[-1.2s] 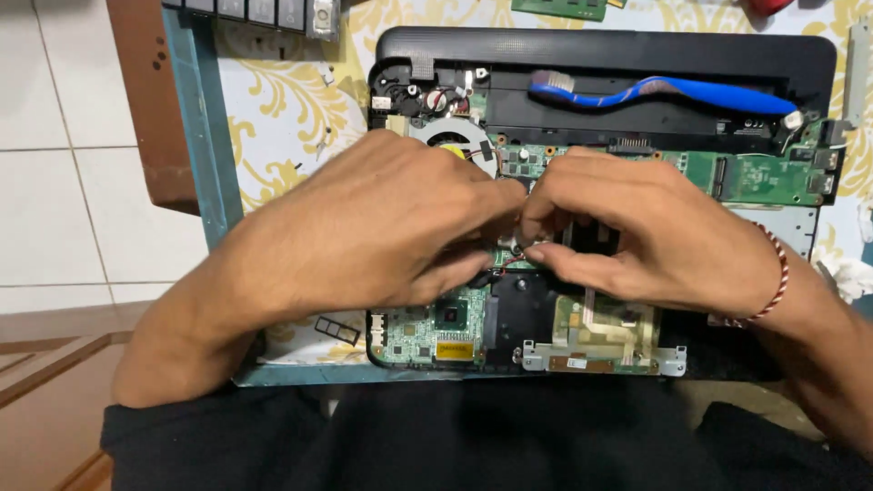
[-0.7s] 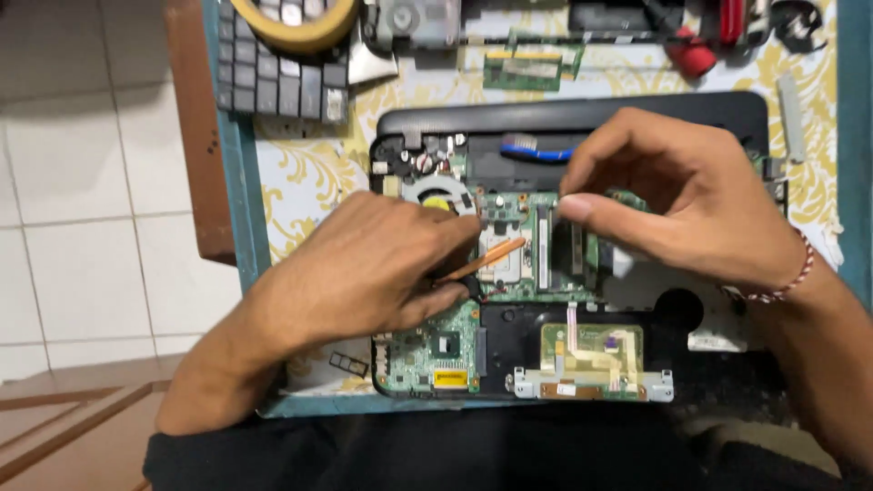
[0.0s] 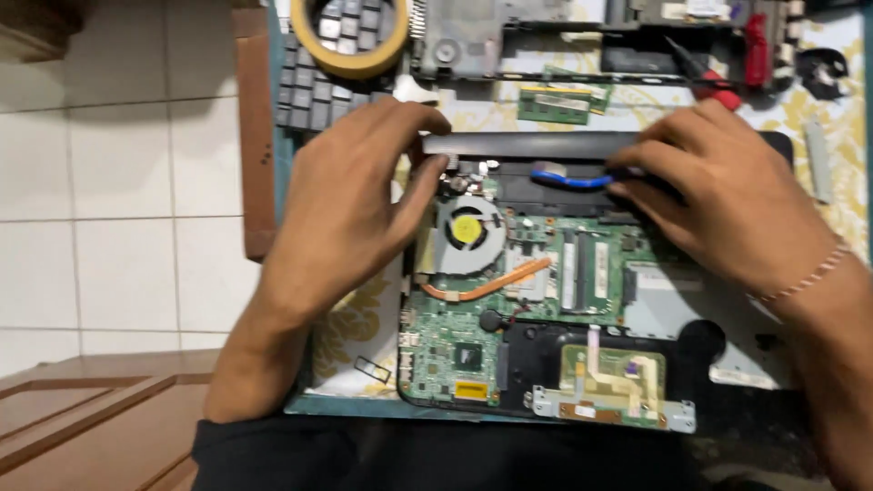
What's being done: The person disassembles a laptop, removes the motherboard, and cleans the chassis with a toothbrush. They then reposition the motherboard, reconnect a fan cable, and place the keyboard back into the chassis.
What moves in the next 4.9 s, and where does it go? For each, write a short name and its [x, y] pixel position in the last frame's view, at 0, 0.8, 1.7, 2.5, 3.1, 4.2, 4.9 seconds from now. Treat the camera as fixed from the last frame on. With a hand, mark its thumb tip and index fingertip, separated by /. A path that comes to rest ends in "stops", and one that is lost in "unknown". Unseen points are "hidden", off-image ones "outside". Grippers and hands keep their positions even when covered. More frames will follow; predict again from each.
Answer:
blue toothbrush: [614, 176] [637, 156] [716, 76] [673, 117] stops
red and black screwdriver: [707, 79] [707, 79] [707, 79] [707, 79] [735, 79] hidden hidden
left hand: [441, 157]/[438, 126] [421, 173]/[407, 148] [424, 233]/[426, 109] [430, 210]/[416, 140] [551, 82]/[558, 49] [581, 60]/[578, 44] [563, 62]/[541, 61]
right hand: [623, 191]/[621, 164] [657, 171]/[651, 143] [733, 83]/[739, 66] [747, 91]/[797, 90] [738, 96]/[774, 96] [678, 120]/[691, 97] [697, 103]/[695, 84]

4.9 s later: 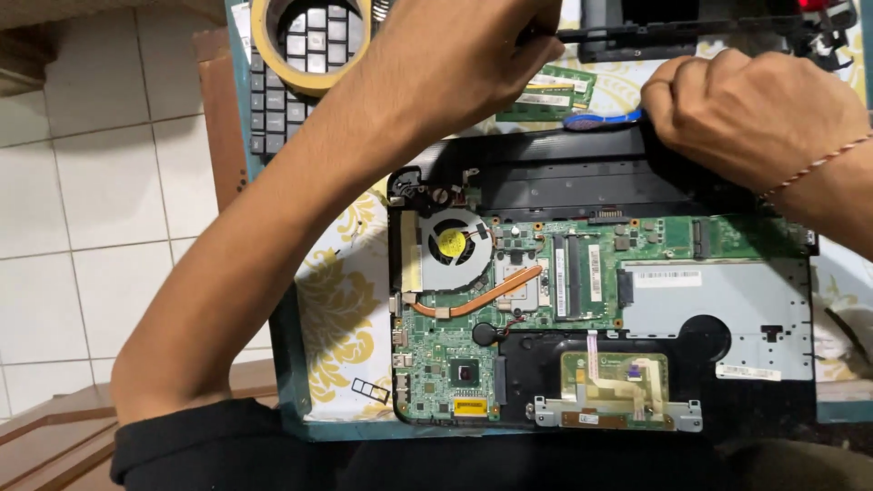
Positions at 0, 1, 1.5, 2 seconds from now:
left hand: [546, 46]/[521, 47] [648, 169]/[675, 120] [605, 108]/[613, 91] [554, 108]/[552, 84]
right hand: [706, 69]/[703, 47] [681, 124]/[692, 153] outside/[821, 79] outside

